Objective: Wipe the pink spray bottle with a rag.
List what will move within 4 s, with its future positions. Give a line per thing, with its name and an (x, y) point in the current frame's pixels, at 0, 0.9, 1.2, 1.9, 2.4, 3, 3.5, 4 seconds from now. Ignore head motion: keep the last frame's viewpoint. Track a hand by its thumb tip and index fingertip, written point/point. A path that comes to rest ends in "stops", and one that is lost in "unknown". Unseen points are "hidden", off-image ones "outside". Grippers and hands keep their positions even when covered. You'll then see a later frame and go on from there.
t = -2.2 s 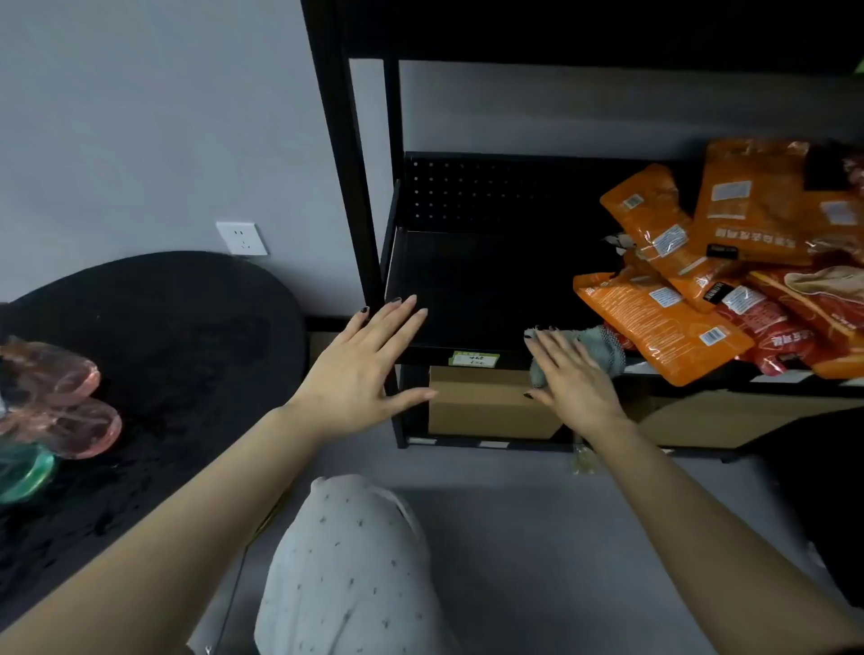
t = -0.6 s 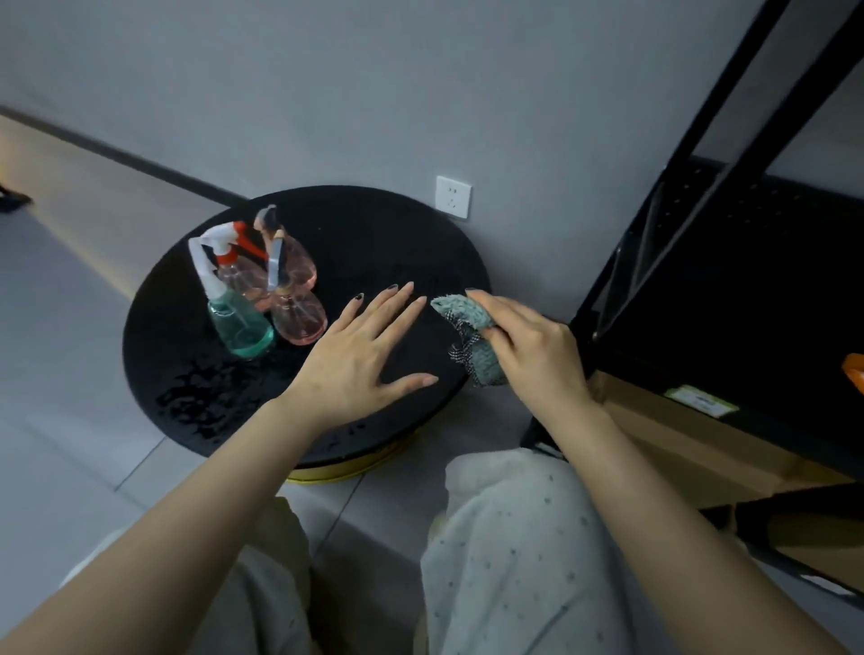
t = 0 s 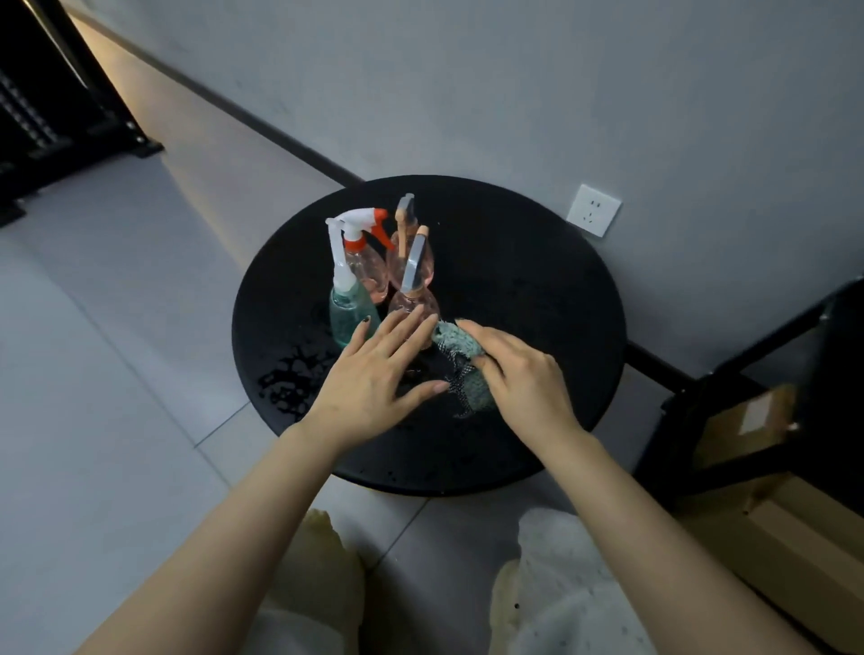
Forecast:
green knitted rag: (464, 365) (454, 331) (470, 320) (406, 332) (402, 324) (401, 361) (401, 353) (406, 338)
pink spray bottle with gray and peach trigger: (413, 298) (418, 306) (423, 319) (398, 345) (415, 370) (401, 359) (399, 368) (417, 379)
left hand: (447, 381)/(433, 306) (425, 276)/(419, 269) (423, 266)/(421, 259) (392, 266)/(397, 284) (406, 275)/(414, 298) (396, 275)/(399, 294) (398, 282)/(401, 302) (413, 287)/(414, 311)
right hand: (475, 355)/(460, 318) (469, 327)/(459, 297) (482, 311)/(473, 282) (416, 378)/(394, 347) (415, 342)/(402, 303) (417, 401)/(389, 373) (418, 387)/(394, 353) (425, 356)/(406, 320)

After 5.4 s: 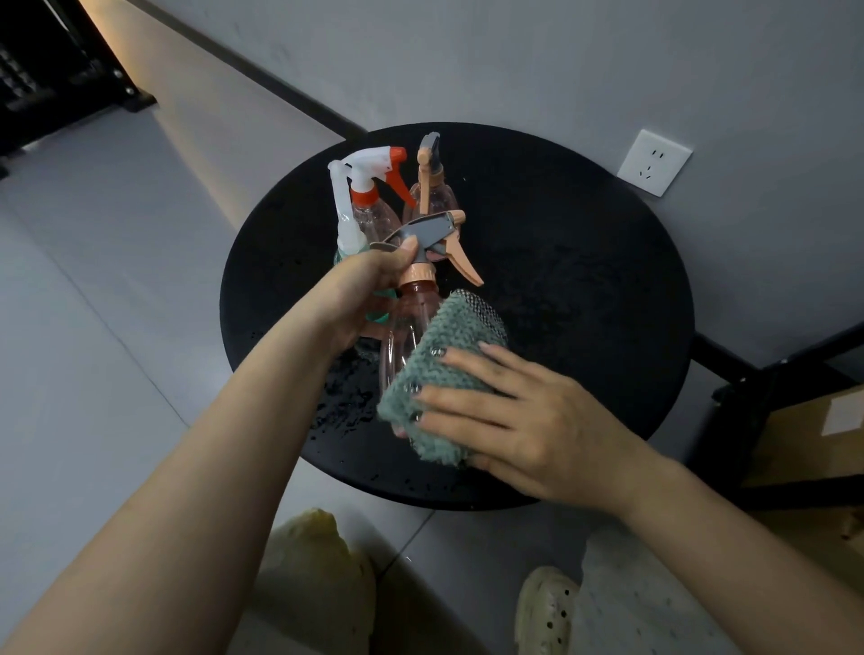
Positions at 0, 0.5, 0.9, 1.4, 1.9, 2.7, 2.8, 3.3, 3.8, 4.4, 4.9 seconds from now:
green knitted rag: (440, 378) (447, 356) (443, 355) (459, 369) (466, 336) (455, 341) (454, 349) (447, 354) (455, 377) (490, 346) (526, 348)
pink spray bottle with gray and peach trigger: (414, 340) (422, 350) (425, 353) (416, 337) (447, 365) (444, 372) (437, 363) (440, 366) (424, 338) (449, 355) (466, 345)
left hand: (425, 241)/(430, 266) (425, 240)/(430, 263) (435, 238)/(442, 267) (414, 233)/(417, 254) (449, 249)/(459, 276) (455, 254)/(464, 282) (447, 247)/(454, 272) (450, 251)/(452, 278) (426, 237)/(430, 257) (451, 239)/(461, 264) (463, 232)/(480, 251)
right hand: (457, 435)/(420, 398) (467, 401)/(438, 348) (465, 388)/(431, 339) (483, 406)/(455, 343) (480, 352)/(455, 296) (473, 363)/(442, 311) (472, 384)/(443, 333) (464, 382)/(432, 336) (472, 418)/(441, 381) (491, 349)/(479, 289) (490, 399)/(486, 317)

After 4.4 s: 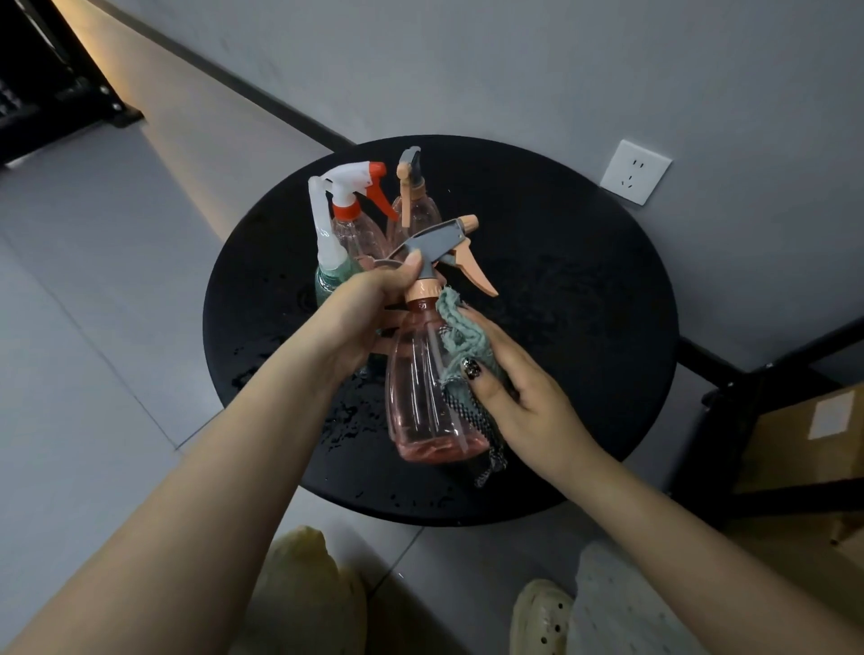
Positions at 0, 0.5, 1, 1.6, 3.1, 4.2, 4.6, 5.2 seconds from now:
green knitted rag: (467, 362) (504, 362) (479, 348) (437, 387) (429, 378) (426, 396) (436, 348) (431, 364)
pink spray bottle with gray and peach trigger: (429, 370) (446, 360) (435, 350) (410, 339) (415, 381) (414, 358) (430, 393) (426, 390)
left hand: (429, 254)/(439, 279) (440, 247)/(457, 266) (443, 259)/(441, 272) (407, 260)/(418, 267) (426, 290)/(442, 303) (423, 284)/(432, 300) (434, 302)/(445, 315) (439, 299)/(445, 313)
right hand: (467, 366)/(457, 304) (468, 416)/(465, 332) (442, 383)/(469, 288) (447, 446)/(412, 404) (442, 419)/(412, 378) (432, 451)/(402, 419) (452, 363)/(436, 318) (443, 394)/(422, 353)

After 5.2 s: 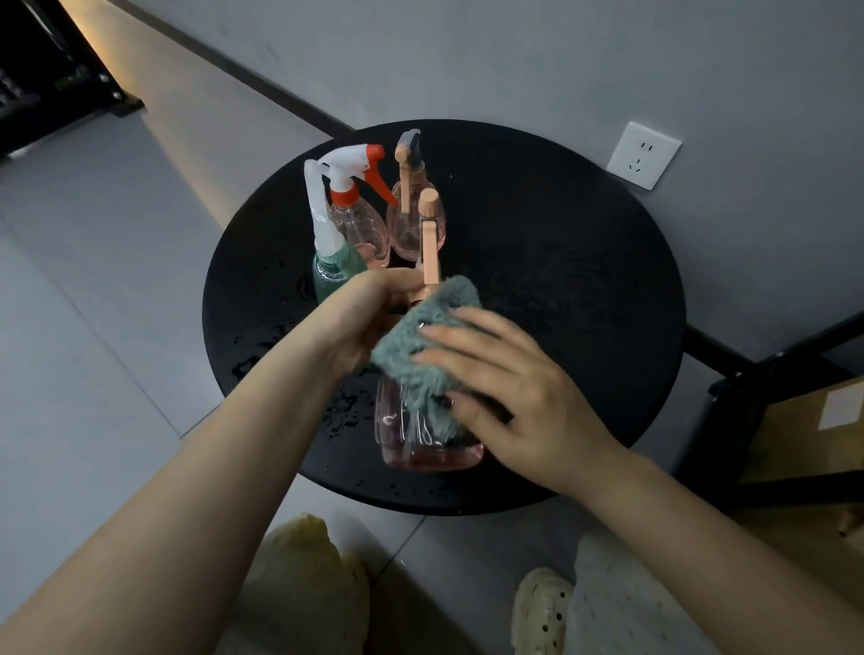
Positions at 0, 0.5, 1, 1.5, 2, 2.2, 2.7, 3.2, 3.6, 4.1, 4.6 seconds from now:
green knitted rag: (428, 351) (419, 379) (442, 338) (425, 376) (429, 359) (424, 384) (467, 334) (509, 347) (472, 311) (430, 372) (439, 343)
pink spray bottle with gray and peach trigger: (424, 378) (406, 339) (435, 381) (408, 329) (420, 375) (402, 342) (425, 360) (441, 330) (437, 349) (412, 326) (428, 366)
left hand: (438, 285)/(444, 299) (416, 270)/(424, 294) (434, 289)/(451, 300) (410, 259)/(416, 268) (424, 277)/(432, 288) (411, 270)/(422, 275) (421, 258)/(443, 263) (432, 227)/(446, 249) (449, 268)/(452, 277) (436, 266)/(448, 274) (453, 283)/(462, 299)
right hand: (441, 382)/(419, 340) (426, 437)/(396, 401) (462, 353)/(441, 305) (424, 430)/(399, 391) (443, 392)/(418, 340) (429, 447)/(400, 410) (456, 350)/(448, 296) (456, 394)/(456, 314) (454, 356)/(464, 273) (445, 427)/(405, 384) (455, 377)/(427, 328)

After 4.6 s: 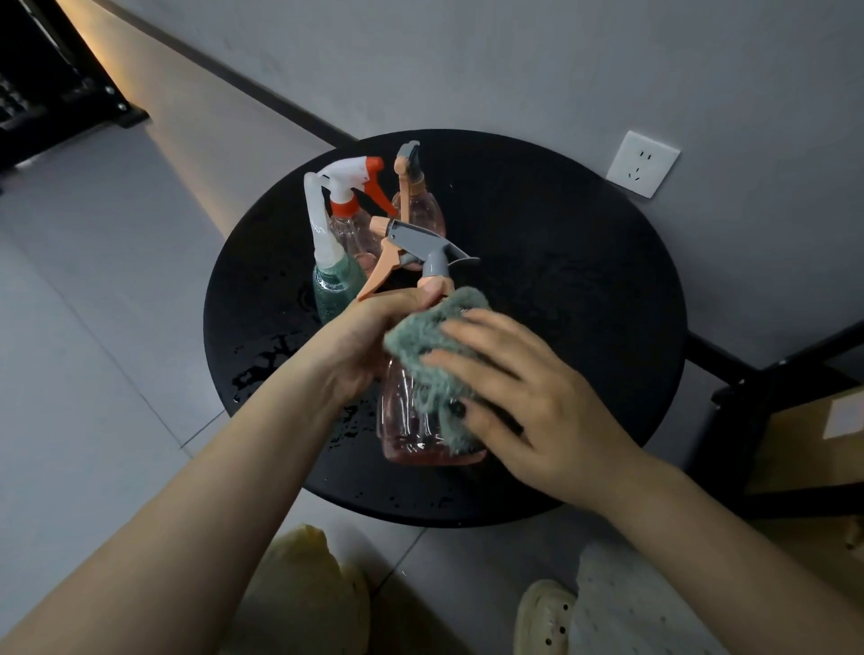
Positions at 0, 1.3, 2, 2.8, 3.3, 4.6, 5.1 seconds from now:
green knitted rag: (437, 357) (428, 374) (424, 395) (427, 397) (455, 338) (450, 368) (431, 375)
pink spray bottle with gray and peach trigger: (427, 378) (411, 351) (408, 347) (407, 346) (432, 376) (417, 357) (420, 362)
left hand: (452, 295)/(461, 311) (435, 283)/(445, 294) (438, 287)/(447, 297) (437, 285)/(442, 295) (446, 311)/(458, 311) (432, 263)/(427, 289) (441, 278)/(453, 290)
right hand: (453, 390)/(425, 341) (445, 416)/(416, 369) (433, 460)/(395, 421) (434, 461)/(399, 425) (460, 366)/(450, 304) (438, 450)/(428, 329) (439, 428)/(405, 383)

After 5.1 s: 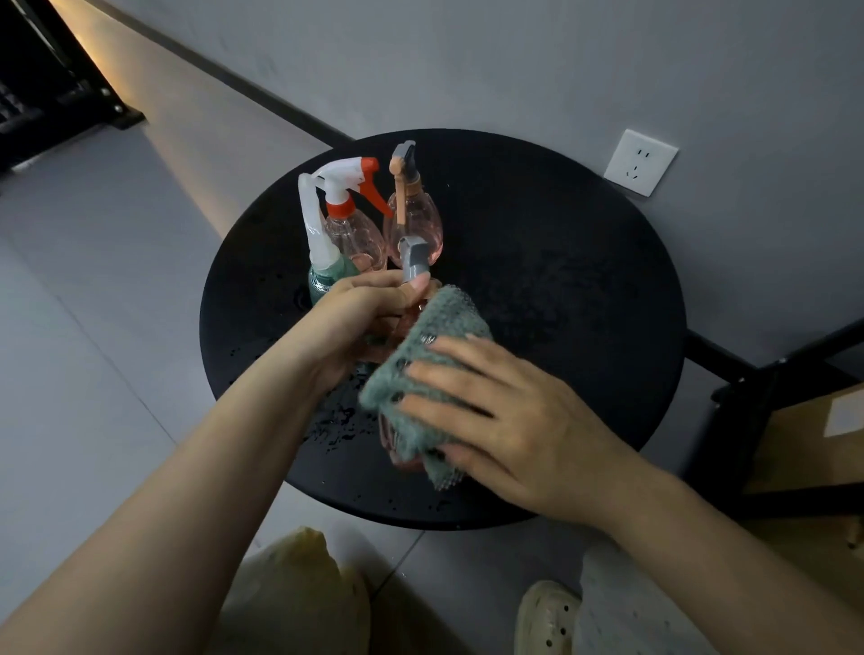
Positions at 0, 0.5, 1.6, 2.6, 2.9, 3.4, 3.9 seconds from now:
green knitted rag: (427, 378) (446, 351) (437, 355) (428, 368) (428, 398) (438, 359) (433, 376)
pink spray bottle with gray and peach trigger: (416, 365) (440, 397) (432, 396) (423, 394) (417, 358) (438, 403) (431, 396)
left hand: (437, 280)/(449, 292) (448, 298)/(463, 311) (448, 291)/(464, 309) (447, 290)/(460, 307) (439, 283)/(455, 298) (453, 298)/(465, 317) (456, 290)/(461, 311)
right hand: (435, 432)/(401, 386) (467, 360)/(447, 311) (455, 383)/(435, 333) (448, 409)/(420, 358) (436, 460)/(405, 423) (454, 386)/(433, 337) (442, 413)/(417, 369)

